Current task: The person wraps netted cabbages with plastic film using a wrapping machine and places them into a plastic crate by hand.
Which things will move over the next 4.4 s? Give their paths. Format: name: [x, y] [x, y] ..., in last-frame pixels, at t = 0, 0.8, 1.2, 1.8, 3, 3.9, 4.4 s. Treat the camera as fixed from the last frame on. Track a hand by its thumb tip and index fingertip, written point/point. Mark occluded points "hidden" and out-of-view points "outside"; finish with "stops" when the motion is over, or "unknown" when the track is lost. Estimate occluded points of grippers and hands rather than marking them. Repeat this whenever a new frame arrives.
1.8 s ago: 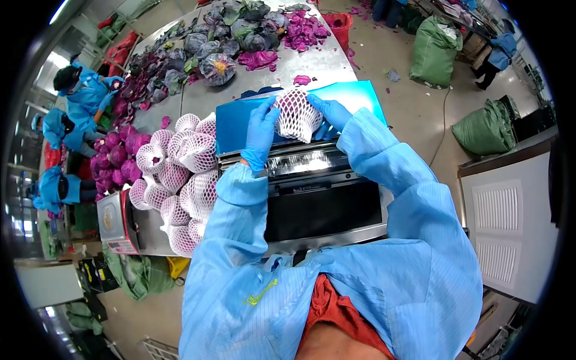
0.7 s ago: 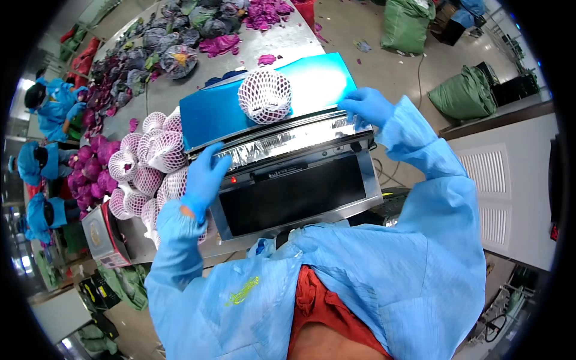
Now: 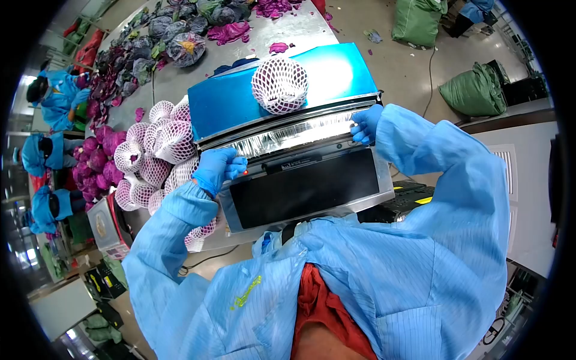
red cabbage in white foam net: [279, 85] [279, 85] [278, 81] [300, 194] [302, 201] [313, 206] [303, 237]
sheet of clear plastic film: [293, 136] [271, 58] [278, 94] [302, 171] [305, 202] [314, 204] [309, 231]
left hand: [234, 147]/[240, 155] [215, 76]/[207, 63] [270, 96]/[258, 79] [280, 193]/[281, 197] [239, 192]/[250, 200] [291, 177]/[302, 183] [300, 225]/[319, 208]
right hand: [351, 118]/[348, 124] [353, 27]/[342, 27] [296, 99]/[292, 61] [311, 188]/[312, 189] [356, 184]/[351, 190] [324, 179]/[328, 172] [317, 205]/[318, 197]

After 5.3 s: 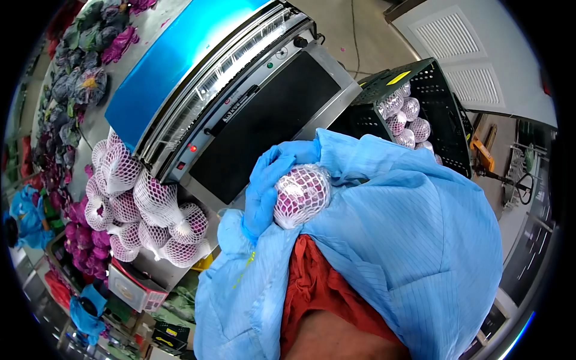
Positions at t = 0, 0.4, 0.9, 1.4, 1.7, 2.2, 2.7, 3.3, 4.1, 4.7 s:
red cabbage in white foam net: [301, 194] [327, 168] [423, 114] [408, 102] hidden hidden hidden hidden hidden hidden
red cabbage in white foam net: [119, 166] [119, 166] [119, 166] [119, 166] [119, 166] [119, 166] [120, 166] [146, 65] [165, 59] [165, 59]
sheet of clear plastic film: [302, 193] [327, 168] [423, 114] [408, 102] hidden hidden hidden hidden hidden hidden
left hand: [276, 193]/[287, 162] [320, 172]/[298, 144] [423, 118]/[406, 97] [371, 138]/[369, 132] [275, 183]/[261, 173] [168, 268]/[157, 267] [107, 181]/[127, 173] [126, 89]/[134, 91] [162, 136]/[145, 134] [166, 133]/[173, 136]
right hand: [270, 168]/[258, 171] [344, 178]/[327, 130] [434, 114]/[428, 103] [414, 98]/[415, 100] [391, 89]/[395, 72] [158, 245]/[140, 230] [102, 174]/[113, 145] [132, 41]/[138, 43] [250, 5]/[254, 8] [264, 26]/[267, 32]

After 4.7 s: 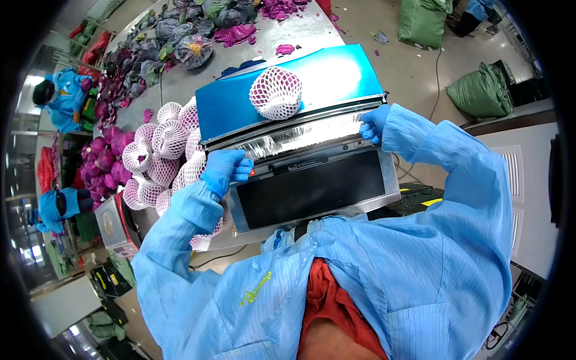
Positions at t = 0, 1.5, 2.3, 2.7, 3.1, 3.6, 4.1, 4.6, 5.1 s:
red cabbage in white foam net: [275, 93] [308, 185] [307, 196] [300, 189] [307, 205] [328, 197] [342, 193] [323, 211] [336, 235]
sheet of clear plastic film: [301, 137] [305, 159] [305, 182] [303, 183] [310, 205] [328, 197] [342, 194] [326, 212] [343, 233]
left hand: [243, 151]/[247, 156] [284, 163]/[302, 172] [271, 214]/[275, 194] [264, 222]/[263, 217] [247, 197]/[255, 205] [295, 183]/[291, 187] [324, 174]/[329, 172] [315, 188]/[322, 185] [342, 244]/[350, 209]
right hand: [360, 116]/[359, 122] [313, 174]/[319, 180] [350, 196]/[333, 175] [361, 199]/[355, 192] [360, 179]/[360, 193] [354, 170]/[360, 169] [347, 161]/[351, 160] [337, 189]/[339, 187] [328, 215]/[325, 200]

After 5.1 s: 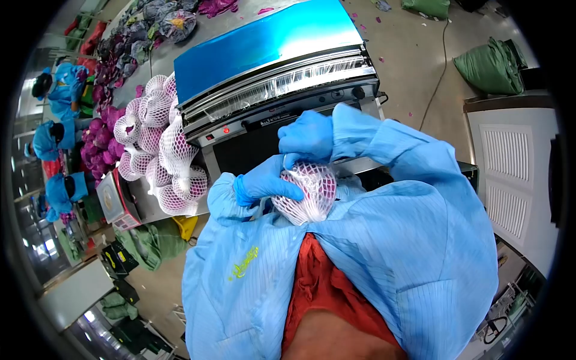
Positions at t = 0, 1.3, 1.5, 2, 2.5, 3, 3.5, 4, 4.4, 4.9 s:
red cabbage in white foam net: [305, 192] [352, 226] [411, 236] [407, 224] hidden hidden hidden hidden hidden hidden
red cabbage in white foam net: [173, 200] [173, 200] [173, 200] [173, 200] [173, 200] [166, 199] [146, 183] [252, 40] [256, 45] [245, 49]
sheet of clear plastic film: [305, 187] [352, 226] [411, 236] [407, 224] hidden hidden hidden hidden hidden hidden
left hand: [302, 199]/[318, 161] [343, 198]/[357, 205] [397, 229]/[396, 207] [353, 208]/[355, 203] [199, 213]/[187, 204] [170, 201]/[161, 198] [134, 201]/[133, 180] [228, 36]/[225, 31] [229, 44]/[226, 41] [212, 59]/[209, 55]
right hand: [290, 167]/[288, 151] [348, 244]/[374, 208] [416, 245]/[423, 225] [405, 222]/[418, 228] [239, 220]/[232, 205] [167, 220]/[164, 191] [151, 207]/[146, 169] [266, 25]/[274, 53] [272, 29]/[281, 55] [285, 39]/[291, 49]

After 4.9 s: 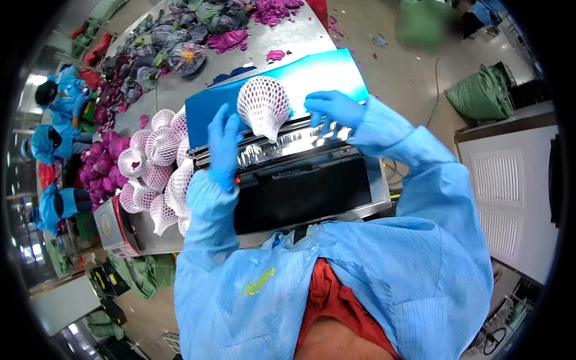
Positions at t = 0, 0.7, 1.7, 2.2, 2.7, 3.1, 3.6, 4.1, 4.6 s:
red cabbage in white foam net: [263, 104] [263, 104] [261, 104] [294, 211] [296, 209] [290, 206] [298, 212] [305, 207] [308, 229]
sheet of clear plastic film: [288, 145] [294, 147] [271, 117] [300, 187] [300, 190] [299, 200] [306, 209] [310, 205] [311, 222]
left hand: [233, 115]/[227, 107] [228, 153]/[233, 159] [242, 99]/[250, 106] [277, 193]/[287, 206] [256, 224]/[259, 210] [248, 230]/[246, 230] [245, 206]/[246, 214] [281, 189]/[276, 196] [288, 195]/[305, 202]
right hand: [305, 103]/[307, 110] [347, 123]/[347, 132] [265, 110]/[280, 84] [300, 202]/[305, 205] [344, 207]/[326, 193] [347, 215]/[337, 213] [348, 183]/[352, 192] [318, 186]/[322, 186] [306, 189]/[316, 190]

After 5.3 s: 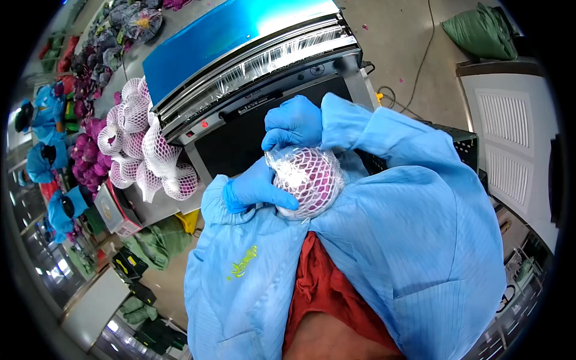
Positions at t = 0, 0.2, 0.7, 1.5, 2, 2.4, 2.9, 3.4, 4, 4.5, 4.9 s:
red cabbage in white foam net: [306, 182] [312, 187] [293, 241] [276, 228] [330, 228] [393, 214] [434, 201] [431, 195] hidden hidden hidden
large red cabbage in white foam net: [160, 149] [160, 149] [160, 149] [160, 149] [160, 149] [160, 149] [160, 149] [160, 149] [160, 149] [161, 142] [138, 159]
sheet of clear plastic film: [301, 176] [307, 183] [293, 241] [276, 228] [330, 228] [393, 214] [434, 201] [431, 195] hidden hidden hidden
left hand: [296, 206]/[309, 148] [303, 216]/[311, 158] [283, 263]/[289, 206] [250, 210]/[281, 200] [318, 209]/[334, 190] [373, 201]/[399, 198] [407, 215]/[406, 205] [377, 207]/[379, 202] [175, 208]/[165, 200] [149, 144]/[144, 136] [124, 175]/[119, 166]
right hand: [268, 149]/[276, 139] [273, 155]/[278, 140] [267, 220]/[260, 220] [314, 220]/[310, 211] [330, 256]/[365, 215] [386, 229]/[419, 198] [443, 206]/[438, 197] [436, 200]/[431, 202] [190, 214]/[190, 194] [161, 149]/[165, 143] [146, 184]/[156, 148]

